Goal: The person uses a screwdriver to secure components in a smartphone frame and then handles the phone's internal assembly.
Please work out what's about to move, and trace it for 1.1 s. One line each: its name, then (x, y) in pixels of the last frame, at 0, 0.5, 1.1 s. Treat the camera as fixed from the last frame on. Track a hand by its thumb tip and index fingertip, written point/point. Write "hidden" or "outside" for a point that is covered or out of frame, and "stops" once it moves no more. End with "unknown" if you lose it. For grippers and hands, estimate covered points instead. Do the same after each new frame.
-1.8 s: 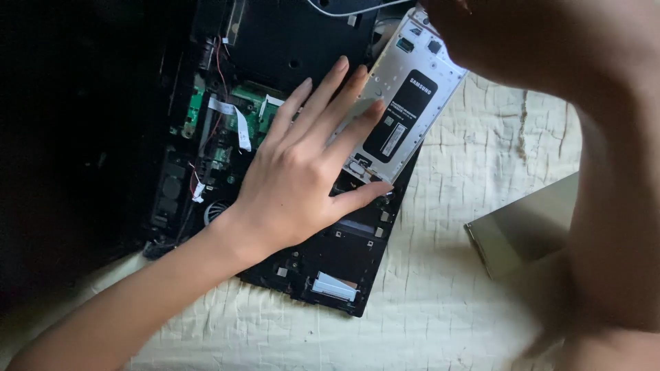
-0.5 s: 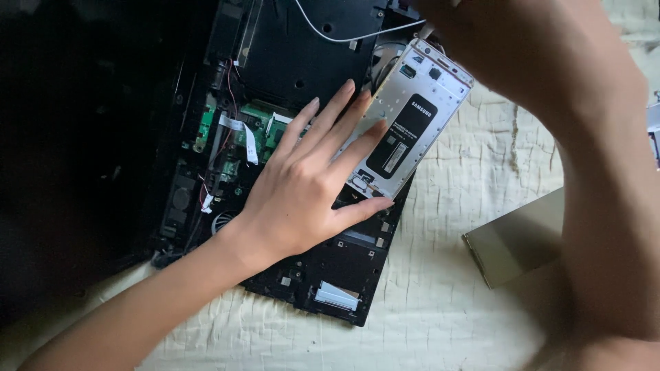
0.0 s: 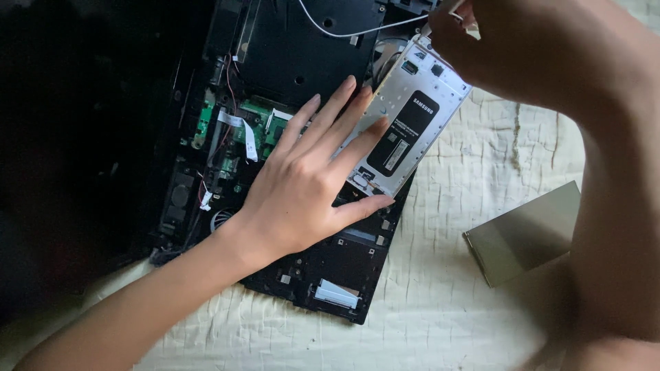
small silver screwdriver: (441, 16) (449, 3) (457, 9)
right hand: (444, 6)/(447, 15) (456, 5)/(458, 6) (452, 26)/outside

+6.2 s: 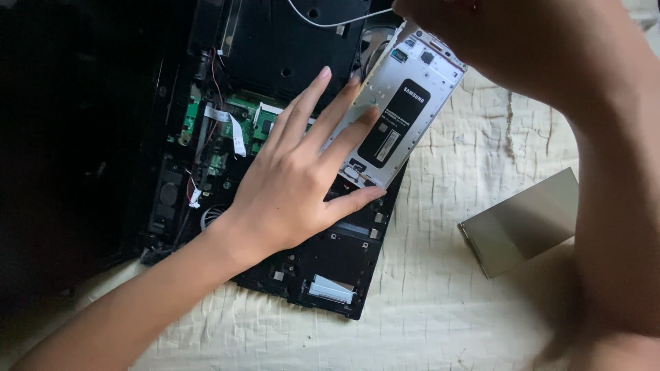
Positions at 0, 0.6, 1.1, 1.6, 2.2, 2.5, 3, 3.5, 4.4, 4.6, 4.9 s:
small silver screwdriver: hidden hidden hidden (423, 7) (426, 13) (427, 17) (436, 8) (437, 9) (414, 25) (475, 12) (428, 24)
right hand: (538, 7)/(540, 12) outside/(439, 2) (399, 4)/(422, 15) (418, 10)/(426, 17) (418, 23)/(415, 13) (432, 30)/(421, 6) (423, 26)/(417, 1) (424, 23)/(410, 8) (432, 14)/(434, 9) (431, 12)/(428, 6) (416, 47)/(414, 41)

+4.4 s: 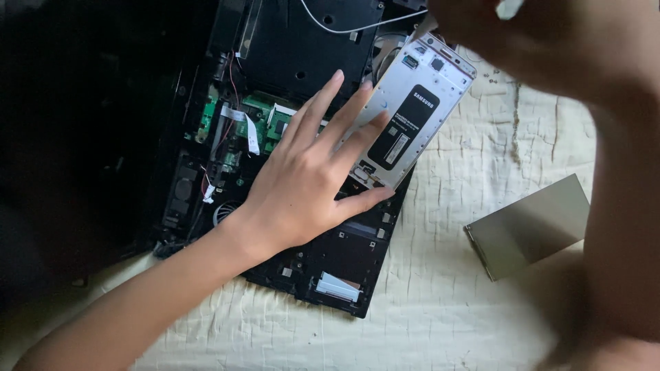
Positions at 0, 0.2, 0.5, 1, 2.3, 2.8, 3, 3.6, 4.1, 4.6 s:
small silver screwdriver: (424, 27) (483, 16) (437, 27) (425, 34) hidden hidden hidden (429, 48) (431, 43) hidden
left hand: (388, 187)/(387, 112) (388, 188)/(386, 115) (390, 188)/(386, 116) (391, 187)/(388, 116) (354, 142)/(334, 60) (357, 144)/(340, 64) (363, 153)/(342, 72) (404, 194)/(364, 83) (401, 197)/(376, 91) (395, 199)/(375, 93)
right hand: (442, 17)/(444, 12) (441, 15)/(438, 9) (425, 49)/(423, 43) (420, 52)/(413, 49) unknown

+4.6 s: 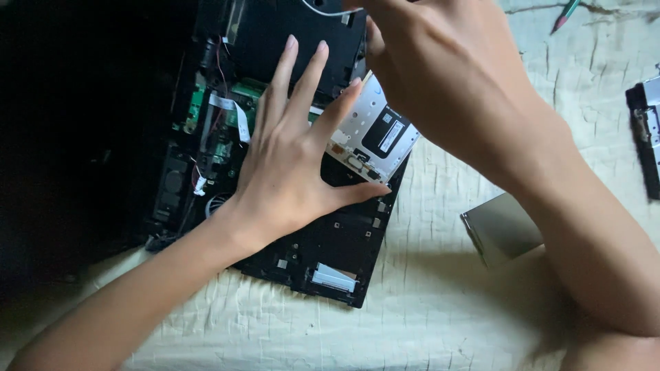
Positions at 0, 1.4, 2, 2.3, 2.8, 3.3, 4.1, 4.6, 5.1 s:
small silver screwdriver: hidden (391, 19) (399, 24) (396, 24) (403, 32) (400, 34) (413, 21) (422, 38) hidden
left hand: (390, 188)/(368, 79) (381, 183)/(368, 77) (377, 181)/(364, 79) (377, 180)/(364, 79) (381, 181)/(363, 77) stops
right hand: (373, 20)/outside (385, 34)/(374, 6) (372, 28)/(382, 16) (370, 34)/(385, 21) (395, 33)/outside (397, 38)/(371, 2) (397, 35)/(385, 13) (397, 69)/(399, 60) (384, 63)/(389, 53)

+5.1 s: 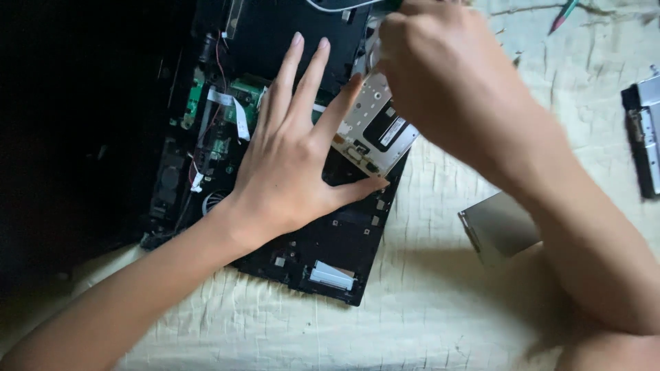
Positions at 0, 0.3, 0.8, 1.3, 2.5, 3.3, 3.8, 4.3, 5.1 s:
small silver screwdriver: hidden hidden hidden hidden hidden (532, 7) (521, 13) (513, 22) (396, 55)
white Samsung smartphone frame: (387, 113) (376, 118) (368, 121) (382, 108) (377, 102) (392, 94) (393, 96) (396, 94) (387, 108)
left hand: (383, 177)/(365, 73) (382, 177)/(356, 77) (379, 175)/(351, 77) (380, 176)/(347, 78) (371, 174)/(335, 74) (378, 172)/(334, 69) (380, 174)/(336, 71) (397, 175)/(340, 83) (392, 173)/(344, 85)
right hand: (384, 61)/(389, 51) (390, 56)/(394, 41) (381, 60)/(385, 48) (382, 53)/(375, 35) (355, 60)/(372, 50) (526, 32)/(528, 23) (523, 36)/(526, 36) outside/(466, 3) (368, 60)/(390, 52)

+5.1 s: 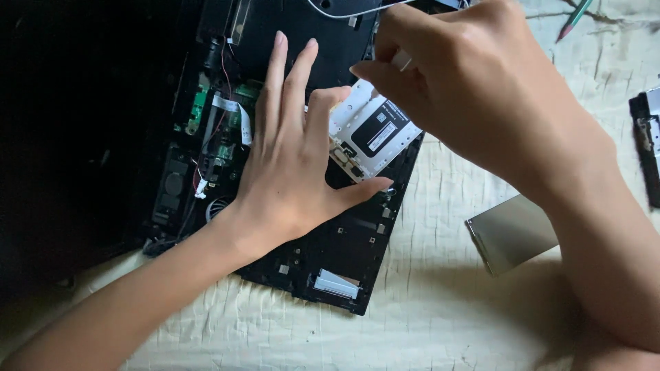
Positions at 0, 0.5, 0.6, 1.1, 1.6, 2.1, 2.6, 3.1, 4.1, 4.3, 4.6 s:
small silver screwdriver: (400, 61) (392, 58) (390, 57) (382, 54) (376, 57) (367, 67) (384, 66) (379, 76) (380, 68) (376, 68) (376, 58)
white Samsung smartphone frame: (390, 113) (372, 128) (370, 126) (384, 117) (377, 113) (372, 122) (383, 112) stops
left hand: (395, 179)/(347, 91) (392, 175)/(344, 91) (393, 177)/(344, 85) (393, 177)/(343, 91) (381, 178)/(340, 89) stops
right hand: (372, 65)/(394, 58) (386, 75)/(358, 40) (402, 88)/(385, 70) (365, 63)/(375, 39) (389, 82)/(368, 40) (370, 74)/(365, 55) (367, 67)/(386, 46) (353, 81)/(386, 77) (399, 88)/(362, 62) (371, 82)/(365, 66) (377, 69)/(361, 44)

